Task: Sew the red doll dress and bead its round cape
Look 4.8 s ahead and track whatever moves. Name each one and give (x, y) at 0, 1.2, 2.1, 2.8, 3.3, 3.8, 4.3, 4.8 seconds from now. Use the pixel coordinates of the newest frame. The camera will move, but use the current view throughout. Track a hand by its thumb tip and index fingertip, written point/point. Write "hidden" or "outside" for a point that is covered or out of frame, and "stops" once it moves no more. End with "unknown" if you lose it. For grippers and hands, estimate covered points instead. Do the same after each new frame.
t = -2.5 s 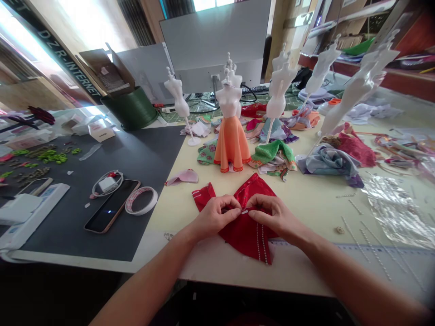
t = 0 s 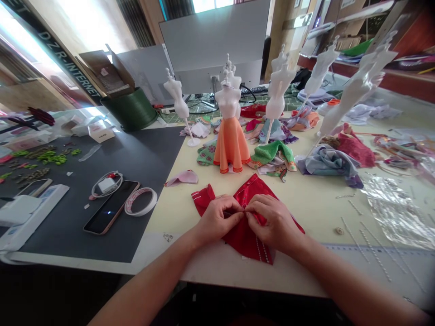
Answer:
left hand: (244, 214)/(243, 218) (241, 212)/(243, 214) (241, 214)/(241, 218) (234, 205)/(237, 200) (242, 217)/(245, 220) (240, 218)/(243, 225) (226, 224)/(228, 232) (175, 311)/(201, 300)
right hand: (250, 212)/(248, 219) (251, 210)/(243, 206) (245, 215)/(249, 220) (246, 211)/(248, 215) (249, 214)/(249, 218) (250, 220)/(248, 225) (248, 215)/(249, 219) (245, 218)/(246, 222)

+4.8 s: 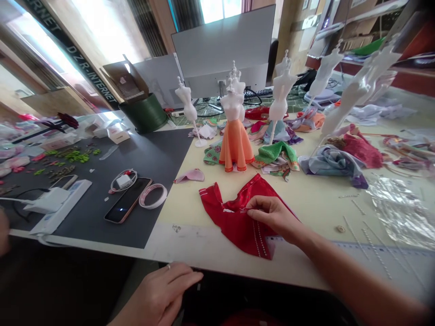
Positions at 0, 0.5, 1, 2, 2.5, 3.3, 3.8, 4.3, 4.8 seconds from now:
left hand: (182, 288)/(205, 281) (245, 211)/(247, 196) (234, 209)/(237, 196) (247, 206)/(246, 210) (248, 205)/(247, 209) (249, 206)/(247, 210) (248, 206)/(246, 210) (245, 204)/(243, 208) (246, 207)/(246, 211)
right hand: (247, 212)/(248, 215) (248, 214)/(249, 215) (251, 203)/(253, 207) (250, 205)/(252, 209) (249, 205)/(252, 209) (249, 205)/(252, 210) (249, 206)/(253, 211) (254, 207)/(251, 209) (253, 209)/(249, 214)

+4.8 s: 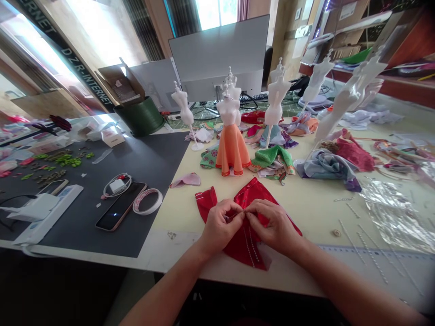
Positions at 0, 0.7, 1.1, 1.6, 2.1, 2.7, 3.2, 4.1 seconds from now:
red doll dress: (245, 227) (245, 227) (245, 227) (245, 227) (247, 235) (238, 235) (239, 229) (236, 231)
small strip of double-sided tape: (245, 212) (246, 213) (244, 212) (245, 214) (244, 227) (227, 220) hidden hidden
left hand: (243, 212)/(243, 216) (244, 213)/(242, 217) (243, 212)/(240, 216) (243, 216)/(242, 215) (243, 232)/(243, 223) (226, 225)/(230, 215) (223, 221)/(229, 205) (216, 209)/(221, 193)
right hand: (250, 215)/(246, 219) (254, 214)/(253, 220) (262, 203)/(261, 208) outside (247, 251)/(249, 259) (244, 280)/(249, 294) (233, 291)/(236, 302) outside/(216, 295)

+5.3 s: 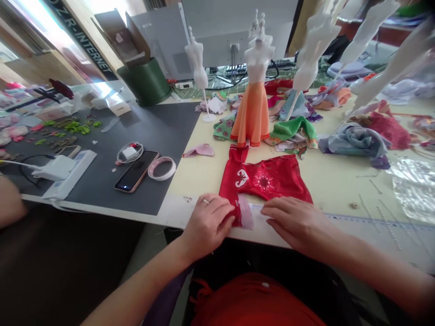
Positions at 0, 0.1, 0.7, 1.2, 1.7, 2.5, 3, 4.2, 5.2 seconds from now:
left hand: (231, 215)/(236, 209) (232, 226)/(237, 218) (231, 232)/(238, 228) (232, 240)/(239, 229) (232, 241)/(238, 228) (231, 240)/(238, 227) (230, 239)/(238, 226) (230, 239)/(236, 228) (227, 240)/(234, 230)
right hand: (270, 219)/(261, 216) (267, 227)/(260, 227) (256, 232)/(253, 238) (261, 224)/(250, 220) (258, 231)/(245, 225) (251, 235)/(239, 225) (240, 231)/(238, 228) (243, 230)/(236, 232) (243, 229)/(238, 234)

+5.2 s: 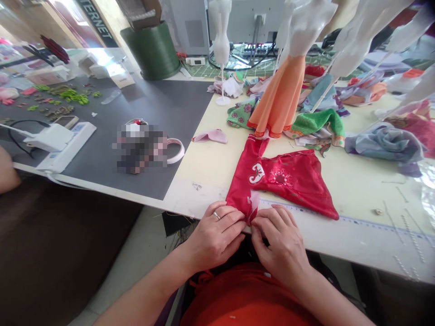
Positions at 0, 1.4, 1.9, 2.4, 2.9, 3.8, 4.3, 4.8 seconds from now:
red doll dress: (276, 179) (277, 173) (277, 169) (275, 167) (274, 166) (270, 164) stops
right hand: (259, 224)/(253, 229) (261, 197)/(252, 197) (257, 194)/(256, 198) (257, 193)/(256, 200) (253, 192)/(253, 198) (252, 190)/(252, 197) (246, 190)/(248, 194) (253, 194)/(251, 200)

